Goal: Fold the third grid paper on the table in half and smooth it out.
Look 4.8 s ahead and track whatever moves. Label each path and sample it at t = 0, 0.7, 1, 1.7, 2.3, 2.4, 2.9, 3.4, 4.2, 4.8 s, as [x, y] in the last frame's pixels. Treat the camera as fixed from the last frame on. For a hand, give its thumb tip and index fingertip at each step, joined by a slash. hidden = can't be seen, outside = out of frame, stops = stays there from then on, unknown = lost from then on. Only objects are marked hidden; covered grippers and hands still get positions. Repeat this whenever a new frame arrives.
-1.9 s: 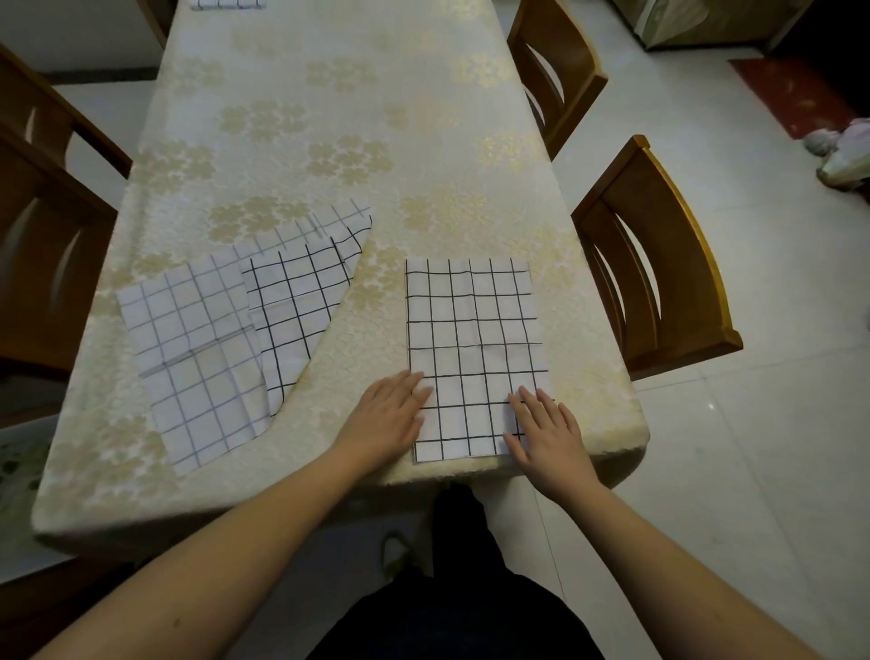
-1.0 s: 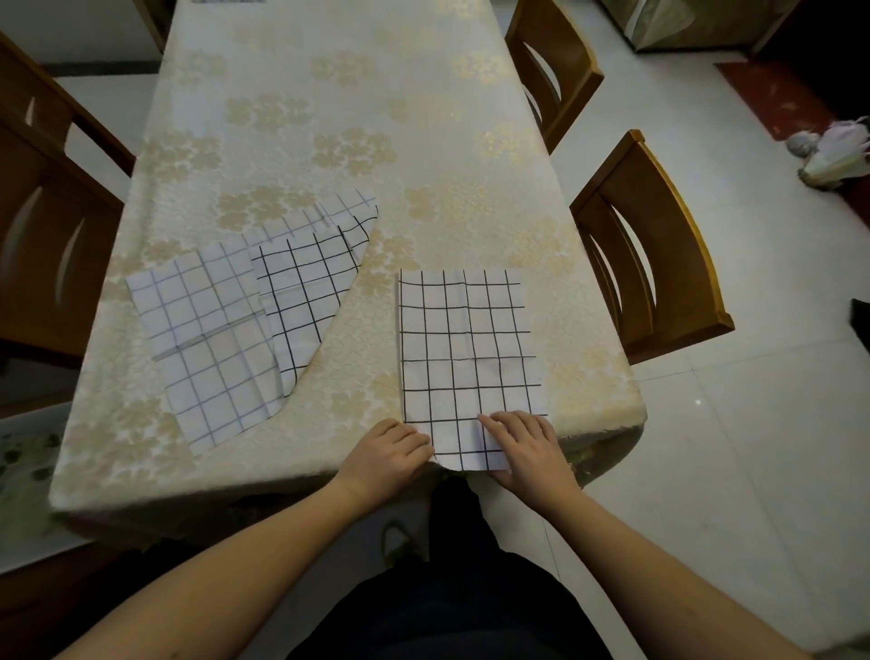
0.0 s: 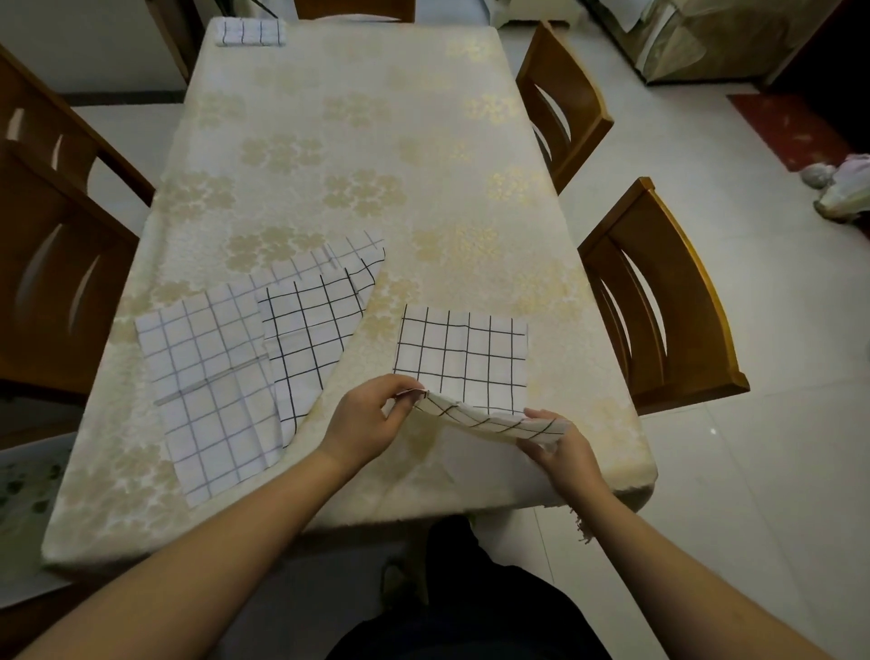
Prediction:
white black-grid paper: [465, 381] [463, 349] [468, 354] [465, 349] [463, 352] [460, 352] [457, 352] [454, 351] [450, 355] [455, 359]
left hand: [415, 391]/[418, 387] [413, 297]/[400, 297] [408, 364]/[400, 354] [399, 353]/[397, 354] [398, 348]/[391, 348] [403, 349]/[389, 344] [395, 353]/[380, 337] [381, 364]/[381, 349] [423, 356]/[413, 326] [390, 341]/[381, 331]
right hand: [518, 438]/[523, 415] [516, 354]/[525, 375] [521, 362]/[517, 364] [519, 379]/[524, 366] [521, 385]/[526, 381] [523, 386]/[527, 383] [510, 374]/[514, 370] [459, 389]/[467, 356] [449, 353]/[465, 324] [484, 329]/[491, 320]

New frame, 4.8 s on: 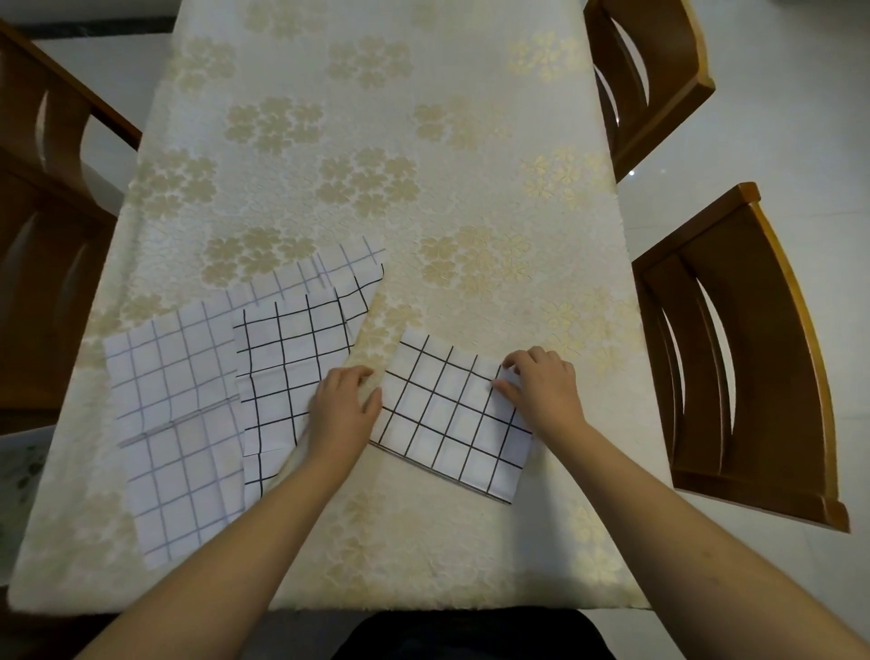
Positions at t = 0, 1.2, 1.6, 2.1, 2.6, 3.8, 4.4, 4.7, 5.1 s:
white black-grid paper: [455, 414] [451, 425] [417, 357] [417, 435] [423, 490] [433, 451] stops
left hand: [378, 389]/[369, 374] [355, 405]/[349, 399] [342, 329]/[343, 327] [357, 483]/[361, 478] [361, 523]/[367, 523] [380, 452]/[370, 455] [373, 438]/[363, 430] [367, 435]/[362, 432] [365, 437]/[362, 435]
right hand: [495, 379]/[507, 364] [422, 360]/[420, 341] [450, 311]/[461, 308] [489, 481]/[480, 468] [488, 540]/[479, 533] [482, 438]/[484, 414] [477, 437]/[483, 401] [409, 462]/[416, 417] [466, 452]/[481, 414]

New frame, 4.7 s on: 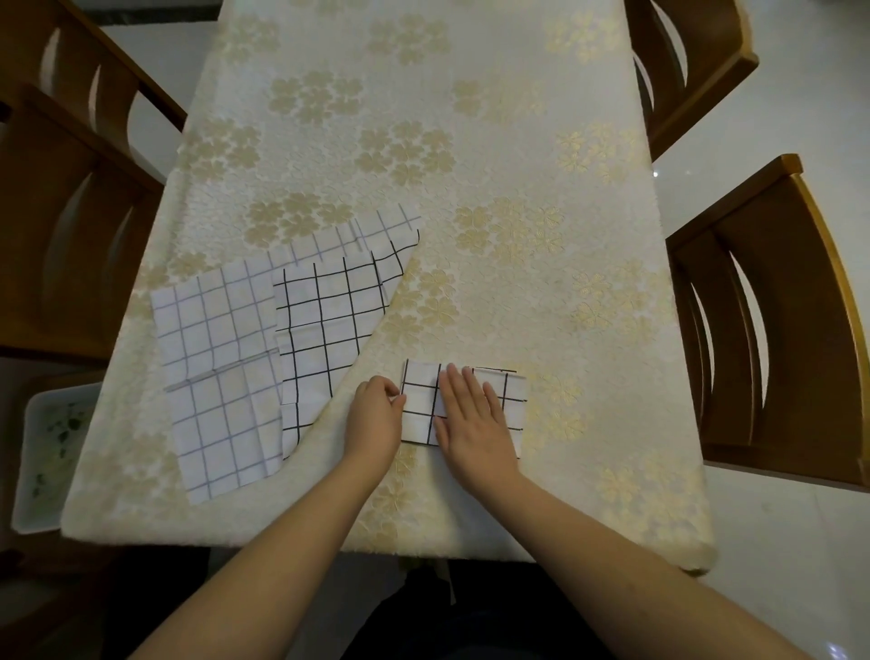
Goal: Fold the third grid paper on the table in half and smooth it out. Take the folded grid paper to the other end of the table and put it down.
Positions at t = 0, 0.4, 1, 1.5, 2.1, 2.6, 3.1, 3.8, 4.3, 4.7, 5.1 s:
white black-grid paper: [455, 406] [461, 409] [472, 414] [456, 421] [455, 458] [536, 565] outside outside outside outside outside
left hand: [399, 392]/[394, 389] [397, 394]/[394, 392] [420, 401]/[418, 400] [402, 407]/[405, 394] [383, 448]/[385, 443] [452, 516]/[456, 500] [601, 581]/[612, 552] outside outside outside outside
right hand: [440, 417]/[447, 377] [497, 411]/[510, 377] [494, 410]/[506, 348] [493, 418]/[506, 411] [512, 463]/[505, 450] [619, 588]/[622, 564] outside outside outside outside outside

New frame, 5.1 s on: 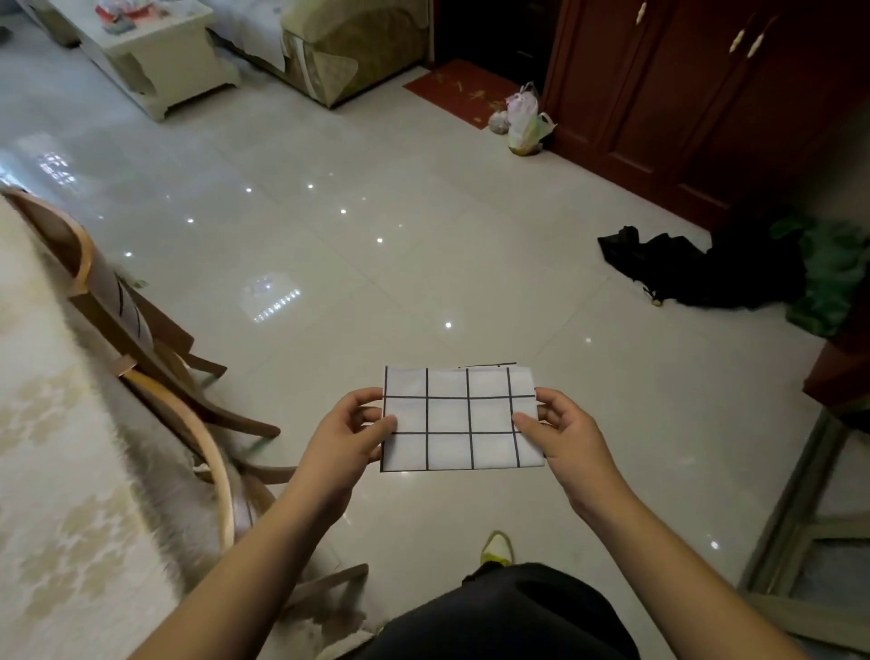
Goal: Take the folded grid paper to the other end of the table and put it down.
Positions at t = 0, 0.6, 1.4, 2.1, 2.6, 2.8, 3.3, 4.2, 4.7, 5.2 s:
white black-grid paper: [461, 418] [387, 302] [264, 206] [206, 150] [115, 123] [105, 115] [80, 78] outside outside outside
left hand: [392, 416]/[387, 391] [332, 322]/[322, 307] [221, 226]/[208, 217] [174, 176]/[162, 173] [83, 143]/[71, 143] [74, 136]/[64, 135] [52, 95]/[40, 96] outside outside outside
right hand: [515, 415]/[520, 391] [428, 285]/[427, 266] [297, 190]/[292, 180] [227, 128]/[220, 123] [138, 104]/[133, 99] [127, 96]/[120, 90] [99, 60]/[92, 54] outside outside outside

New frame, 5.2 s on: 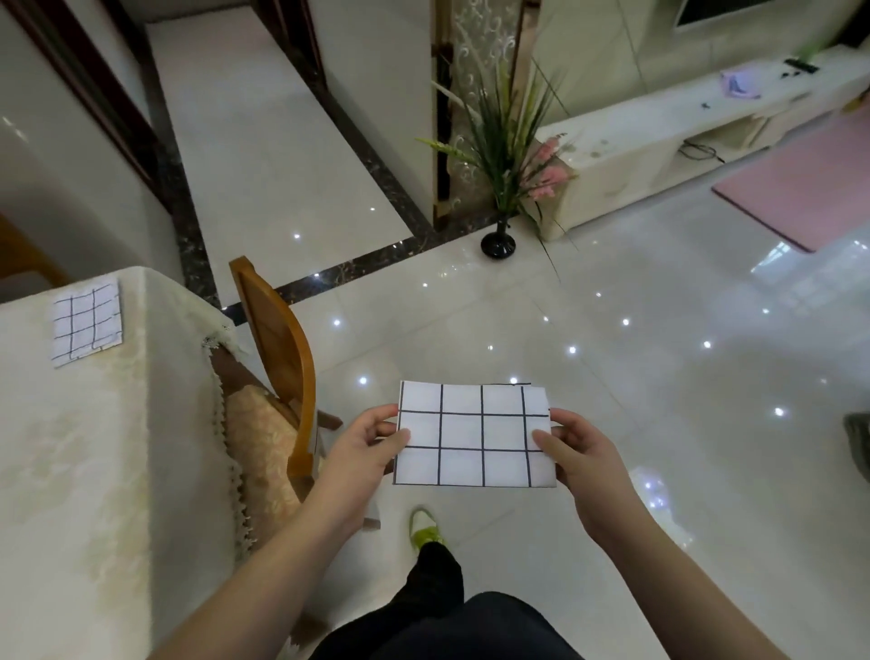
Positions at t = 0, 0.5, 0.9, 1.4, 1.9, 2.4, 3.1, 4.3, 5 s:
white black-grid paper: [474, 434] [415, 279] [397, 200] [377, 124] [274, 97] [197, 99] [89, 147] [91, 319] [80, 314]
left hand: [407, 432]/[402, 406] [353, 279]/[347, 261] [347, 201]/[339, 188] [331, 127]/[321, 115] [231, 108]/[218, 104] [158, 116]/[147, 112] [69, 169]/[50, 172] [77, 352]/[78, 359] [67, 321]/[44, 334]
right hand: [536, 433]/[538, 412] [462, 264]/[463, 247] [441, 181]/[439, 168] [413, 104]/[407, 94] [304, 71]/[297, 65] [219, 72]/[210, 67] [96, 124]/[83, 126] [82, 290]/[80, 289] [53, 300]/[44, 317]

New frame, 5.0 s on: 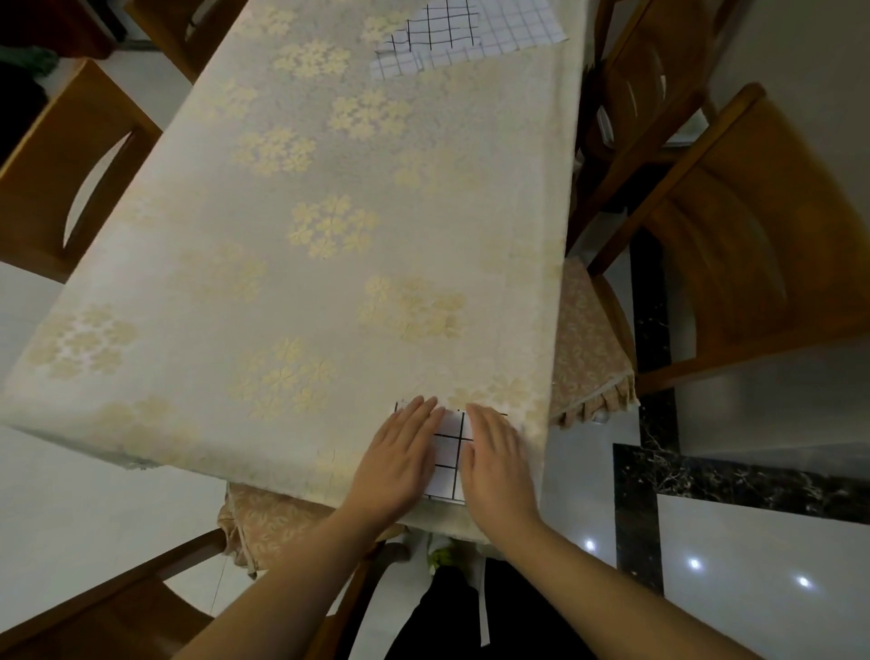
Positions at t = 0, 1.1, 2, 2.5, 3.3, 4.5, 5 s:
left hand: [431, 444]/[434, 410] [407, 445]/[396, 391] outside outside outside outside outside
right hand: [468, 439]/[470, 412] [482, 446]/[498, 396] outside/[446, 640] outside outside outside outside

